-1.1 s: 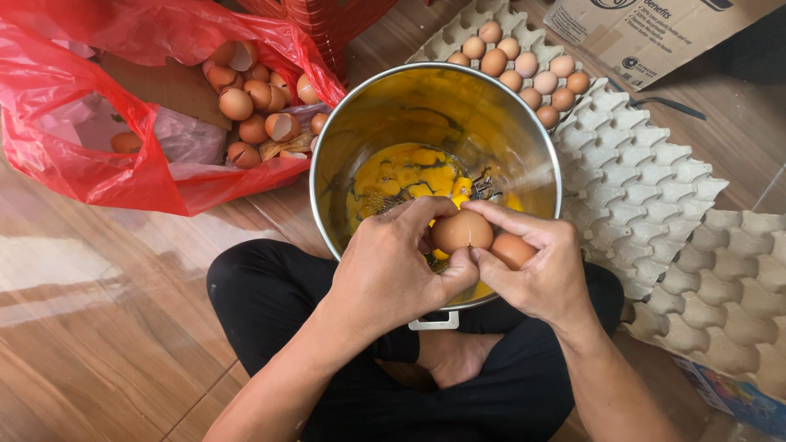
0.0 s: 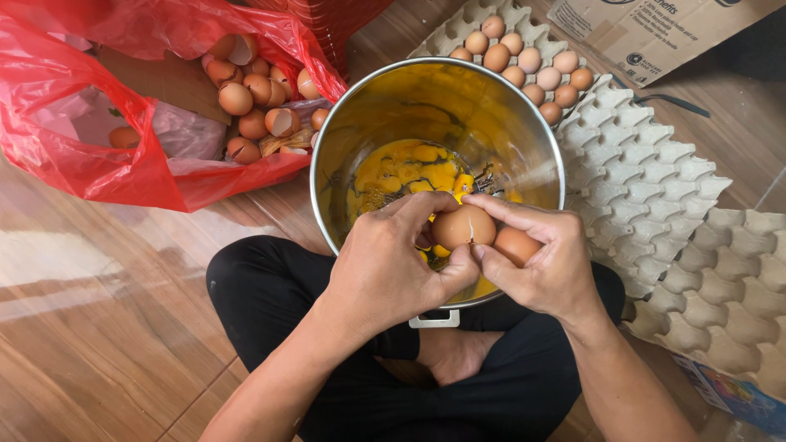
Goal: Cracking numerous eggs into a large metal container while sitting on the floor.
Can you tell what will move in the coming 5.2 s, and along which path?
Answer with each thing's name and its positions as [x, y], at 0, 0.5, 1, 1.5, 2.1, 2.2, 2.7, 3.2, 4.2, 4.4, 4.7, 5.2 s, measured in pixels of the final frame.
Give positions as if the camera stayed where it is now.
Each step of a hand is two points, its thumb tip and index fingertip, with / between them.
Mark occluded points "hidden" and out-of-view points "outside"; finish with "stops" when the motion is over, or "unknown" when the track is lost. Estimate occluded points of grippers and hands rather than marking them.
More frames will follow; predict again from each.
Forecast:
light brown egg: [464, 228] [465, 228] [477, 222] [489, 212] [504, 199] [505, 196] [501, 194] [491, 198] hidden hidden hidden hidden
brown egg: [517, 246] [519, 246] [547, 248] [572, 216] [597, 207] [598, 205] [589, 212] [555, 230] [571, 108] [746, 175] [742, 233] [643, 239]
left hand: [472, 250]/[452, 205] [468, 253]/[452, 204] [452, 256]/[452, 200] [446, 255]/[451, 198] [447, 240]/[458, 193] [447, 237]/[461, 189] [454, 241]/[461, 188] [470, 245]/[461, 193] [252, 139]/[227, 107] [390, 155]/[380, 107] [653, 294]/[676, 248] [577, 284]/[583, 242]
right hand: [483, 250]/[474, 198] [485, 251]/[475, 196] [506, 238]/[499, 177] [524, 212]/[505, 185] [531, 201]/[515, 179] [532, 199]/[516, 176] [531, 192]/[521, 167] [494, 222]/[512, 167] [560, 46]/[537, 38] outside/[749, 131] [760, 247]/[754, 213] [684, 246]/[639, 224]

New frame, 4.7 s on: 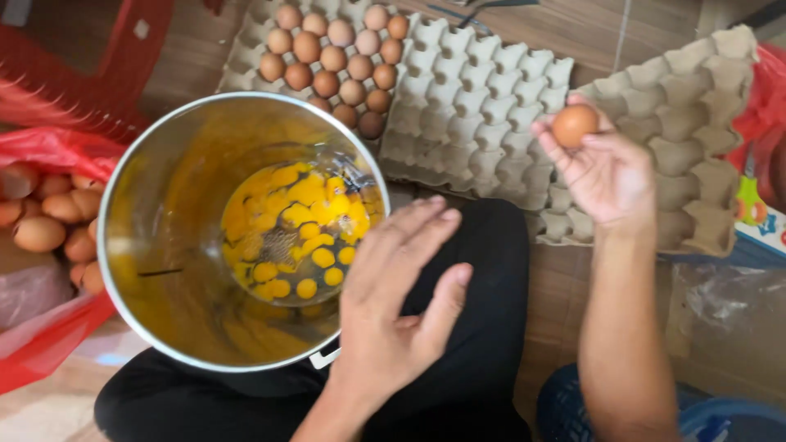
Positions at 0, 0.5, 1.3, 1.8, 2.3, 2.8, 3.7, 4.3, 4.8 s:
brown egg: [575, 125] [496, 173] [436, 198] [447, 186] [389, 191] [307, 205] [277, 210] [263, 231] [250, 248]
left hand: [453, 268]/[441, 221] [419, 271]/[401, 232] [374, 261]/[351, 217] [375, 265]/[356, 215] [364, 242]/[343, 169] [301, 249]/[266, 198] [276, 247]/[235, 202] [236, 284]/[194, 224] [226, 304]/[179, 263]
right hand: [591, 133]/[576, 101] [528, 165]/[490, 160] [417, 223]/[436, 178] [465, 197]/[446, 153] [429, 174]/[396, 149] [336, 220]/[330, 156] [313, 220]/[293, 160] [323, 225]/[272, 181] [315, 235]/[260, 203]

